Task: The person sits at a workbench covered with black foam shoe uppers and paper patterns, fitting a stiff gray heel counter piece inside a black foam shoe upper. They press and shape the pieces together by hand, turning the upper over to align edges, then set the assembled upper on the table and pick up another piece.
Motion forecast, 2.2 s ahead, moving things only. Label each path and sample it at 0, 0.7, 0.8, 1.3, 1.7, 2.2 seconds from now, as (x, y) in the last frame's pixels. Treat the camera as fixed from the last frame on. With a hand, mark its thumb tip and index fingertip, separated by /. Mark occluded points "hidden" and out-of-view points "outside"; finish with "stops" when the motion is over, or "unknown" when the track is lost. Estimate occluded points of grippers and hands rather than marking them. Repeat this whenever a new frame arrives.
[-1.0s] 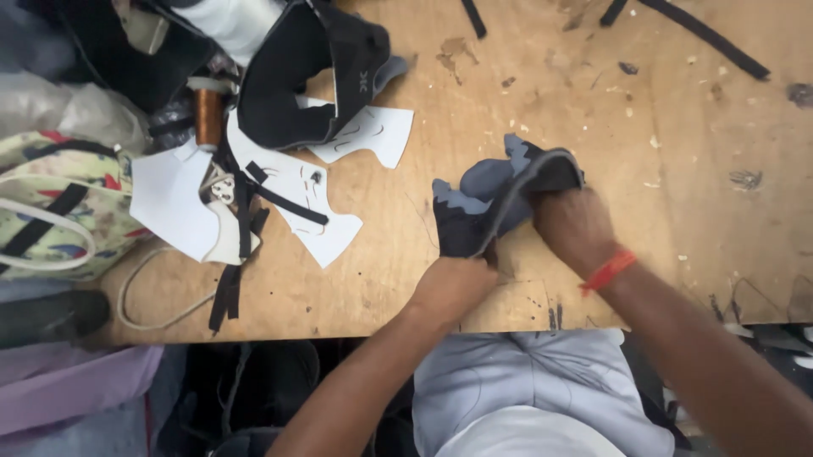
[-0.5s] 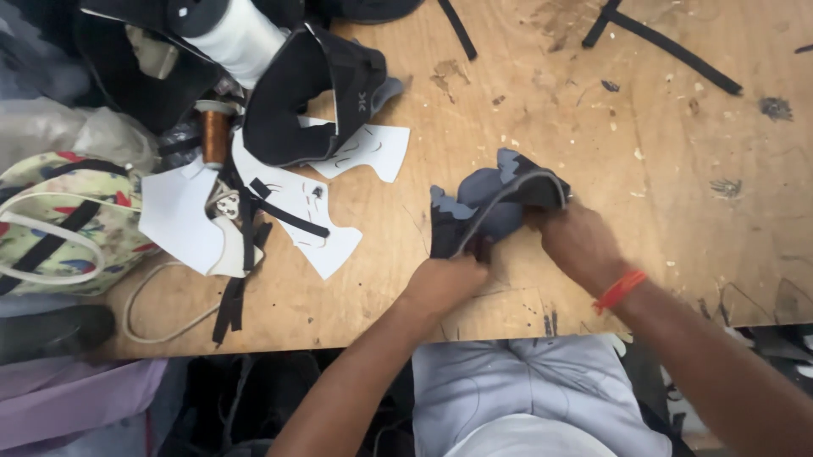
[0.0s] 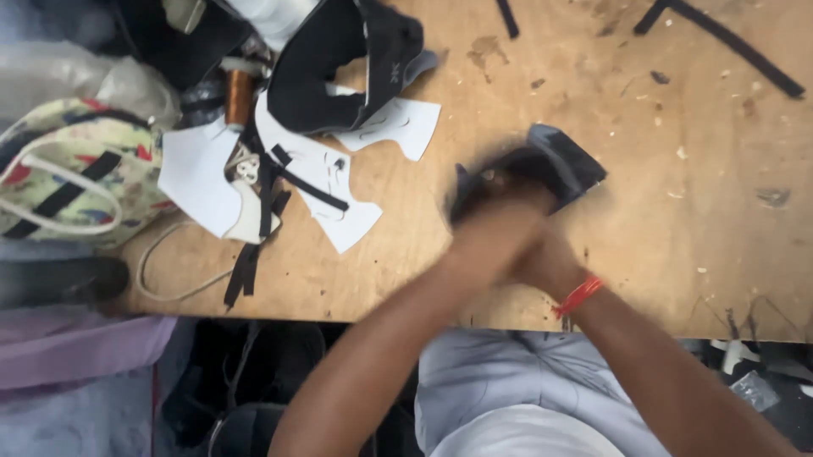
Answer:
black and gray shoe upper: (527, 171) (456, 195) (464, 190) (475, 169) (478, 192) (475, 199)
left hand: (516, 225)/(526, 211) (460, 223)/(473, 183) (468, 211)/(481, 171) (488, 183)/(498, 158) (484, 208)/(495, 179) (477, 232)/(470, 187)
right hand: (497, 240)/(501, 227) (496, 212)/(488, 194) (504, 212)/(497, 201) (519, 212)/(505, 197) (515, 227)/(511, 215) (486, 266)/(495, 215)

